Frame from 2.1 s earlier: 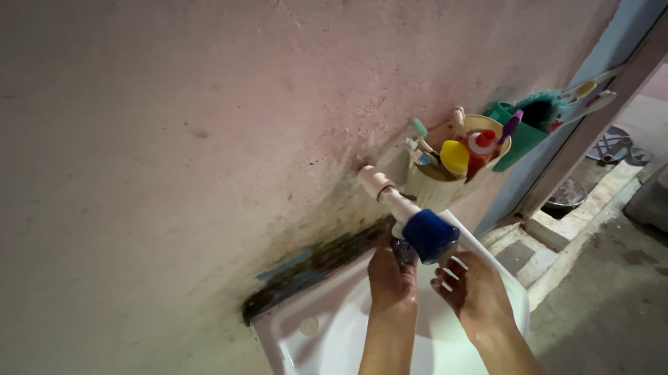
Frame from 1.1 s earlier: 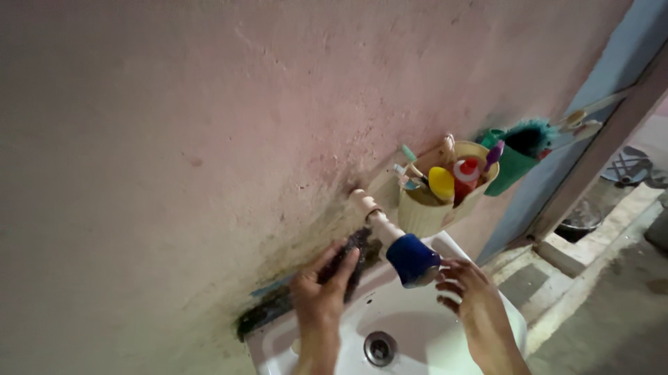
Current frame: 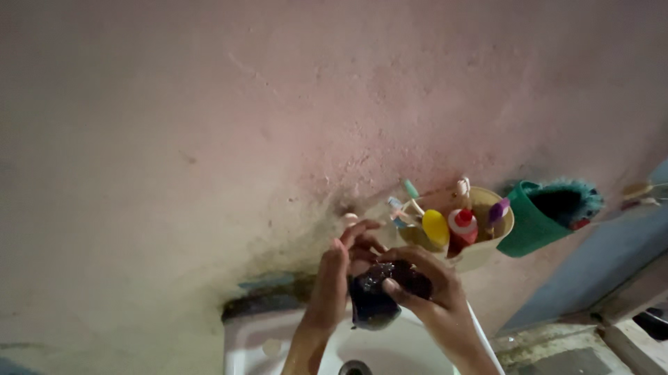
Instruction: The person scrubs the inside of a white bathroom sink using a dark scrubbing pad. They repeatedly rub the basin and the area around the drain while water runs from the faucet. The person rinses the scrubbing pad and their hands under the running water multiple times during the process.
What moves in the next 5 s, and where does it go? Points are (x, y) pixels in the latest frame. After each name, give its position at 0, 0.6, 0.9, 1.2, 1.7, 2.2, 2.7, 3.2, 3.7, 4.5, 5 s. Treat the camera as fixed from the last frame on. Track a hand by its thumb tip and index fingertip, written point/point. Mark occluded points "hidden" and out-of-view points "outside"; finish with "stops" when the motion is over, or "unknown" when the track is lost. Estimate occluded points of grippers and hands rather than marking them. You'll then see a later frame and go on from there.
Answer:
dark steel wool scrubbing pad: (390, 281) (404, 282) (405, 277) (408, 280) (411, 288) (405, 296) (415, 298) (406, 309) (392, 320) (386, 321) (357, 313)
left hand: (336, 242)/(382, 228) (314, 245)/(385, 228) (314, 247)/(378, 217) (318, 247)/(380, 218) (321, 246)/(379, 218) (328, 246)/(376, 213) (330, 247)/(355, 203) (334, 248)/(355, 204) (324, 247)/(362, 210) (320, 287)/(329, 269) (366, 330)/(350, 303)
right hand: (386, 285)/(387, 257) (390, 289)/(389, 265) (400, 285)/(397, 265) (406, 287)/(403, 269) (410, 292)/(408, 272) (412, 294)/(404, 275) (415, 290)/(406, 274) (415, 301)/(408, 290) (399, 308)/(399, 298) (388, 332)/(389, 303) (393, 325)/(380, 316)

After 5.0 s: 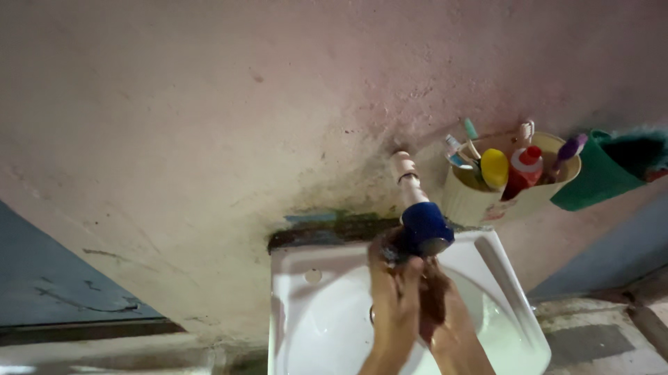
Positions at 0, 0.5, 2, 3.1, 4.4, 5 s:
dark steel wool scrubbing pad: (396, 248) (389, 243) (403, 218) (421, 225) (427, 229) (475, 265)
left hand: (410, 258)/(393, 233) (401, 260)/(385, 233) (397, 231)/(389, 197) (413, 234)/(410, 196) (424, 249)/(403, 217) (438, 272)/(451, 203)
right hand: (428, 266)/(415, 256) (427, 266)/(413, 258) (428, 212)/(421, 197) (454, 222)/(446, 214) (454, 213)/(454, 196) (468, 252)/(475, 230)

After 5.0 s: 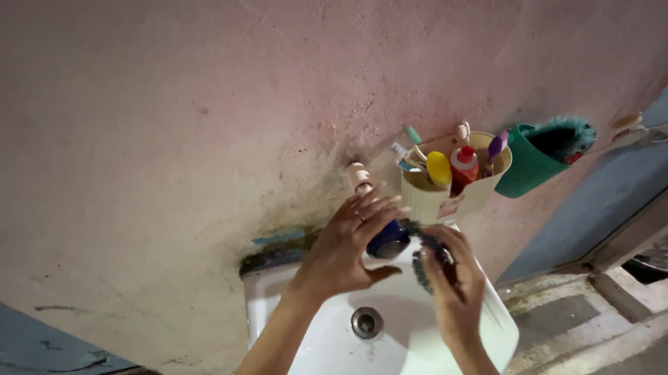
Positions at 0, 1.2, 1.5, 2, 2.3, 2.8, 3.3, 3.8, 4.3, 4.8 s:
dark steel wool scrubbing pad: (432, 261) (430, 248) (416, 260) (432, 264) (438, 266) (436, 266) (435, 267) (422, 279) (406, 284) (394, 285)
left hand: (400, 273)/(401, 208) (396, 256)/(400, 221) (396, 254)/(401, 219) (397, 256)/(402, 219) (397, 257)/(402, 221) (396, 256)/(401, 219) (394, 258)/(402, 220) (384, 258)/(402, 223) (380, 258)/(403, 217) (378, 261)/(400, 219)
right hand: (424, 250)/(428, 229) (400, 245)/(401, 233) (389, 241)/(395, 230) (408, 239)/(412, 233) (411, 238)/(417, 234) (411, 239)/(417, 234) (409, 243)/(417, 236) (407, 259)/(416, 253) (411, 255)/(418, 250) (411, 256)/(412, 250)

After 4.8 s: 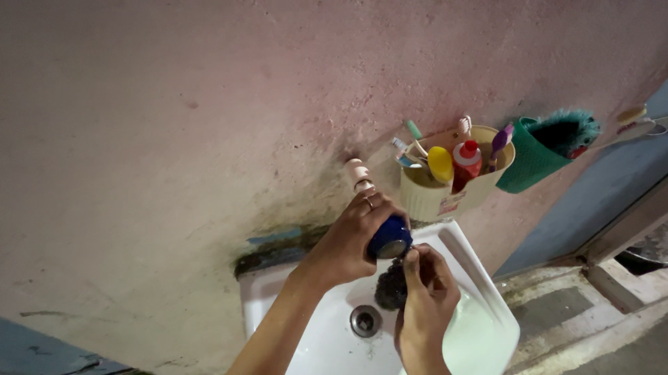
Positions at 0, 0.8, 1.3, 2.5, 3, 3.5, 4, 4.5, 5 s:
dark steel wool scrubbing pad: (394, 286) (425, 279) (403, 241) (401, 227) (401, 234) (399, 283) (364, 285) (346, 271) (348, 264)
left hand: (378, 262)/(400, 219) (371, 264)/(399, 220) (377, 253)/(397, 220) (370, 253)/(390, 230) (373, 253)/(391, 223) (364, 262)/(398, 220) (379, 297)/(362, 248) (371, 278)/(359, 253) (380, 269)/(366, 245)
right hand: (411, 257)/(412, 250) (398, 258)/(404, 250) (391, 257)/(380, 249) (396, 241)/(377, 246) (391, 250)/(376, 248) (418, 249)/(415, 243) (400, 263)/(388, 251) (389, 272)/(386, 257) (400, 285)/(397, 266)

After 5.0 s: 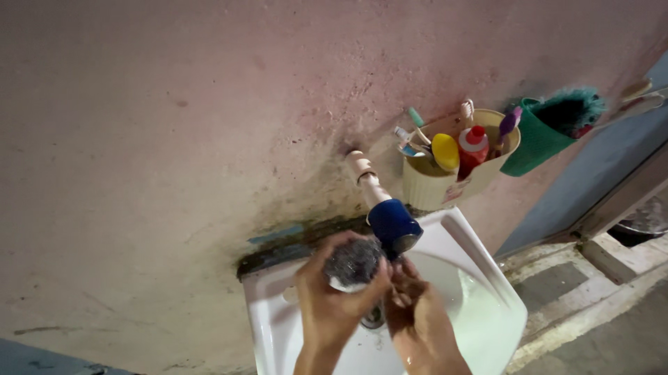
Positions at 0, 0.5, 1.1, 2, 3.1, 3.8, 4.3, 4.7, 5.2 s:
dark steel wool scrubbing pad: (354, 261) (354, 255) (355, 267) (404, 259) (433, 269) (413, 265) (419, 248) (412, 256) (429, 241)
left hand: (389, 265)/(371, 240) (385, 261)/(366, 238) (383, 272)/(362, 239) (386, 267)/(384, 235) (396, 261)/(414, 214) (405, 260)/(384, 186) stops
right hand: (405, 276)/(400, 256) (395, 277)/(390, 251) (404, 277)/(402, 256) (448, 275)/(439, 271) (412, 276)/(430, 252) (394, 264)/(409, 241) (400, 248)/(418, 226) (397, 255)/(417, 239) (409, 247)/(432, 237)

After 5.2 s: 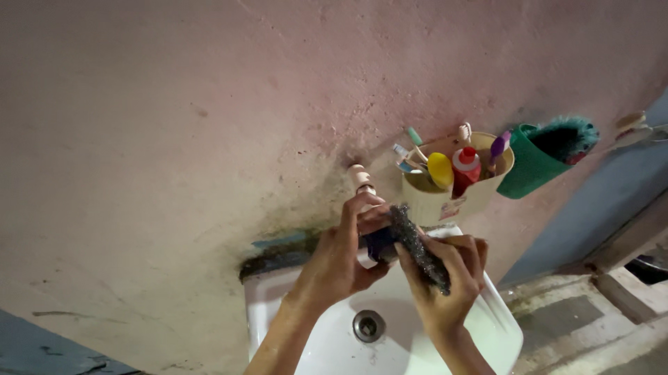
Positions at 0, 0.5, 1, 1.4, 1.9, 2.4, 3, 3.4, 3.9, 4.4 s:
dark steel wool scrubbing pad: (419, 250) (391, 276) (397, 267) (386, 273) (384, 272) (394, 265) (392, 263) (404, 253) (427, 251) (424, 267)
left hand: (394, 265)/(375, 196) (396, 268)/(378, 199) (393, 267)/(370, 200) (391, 268)/(367, 197) (392, 265)/(366, 196) (391, 256)/(362, 191) (390, 260)/(365, 190) (391, 260)/(365, 198) (384, 269)/(376, 198) (387, 268)/(379, 201)
right hand: (400, 255)/(421, 247) (377, 274)/(389, 259) (382, 261)/(400, 252) (377, 266)/(392, 256) (371, 269)/(385, 257) (382, 259)/(401, 254) (379, 255)/(399, 245) (390, 251)/(410, 248) (407, 250)/(425, 254) (406, 259)/(418, 266)

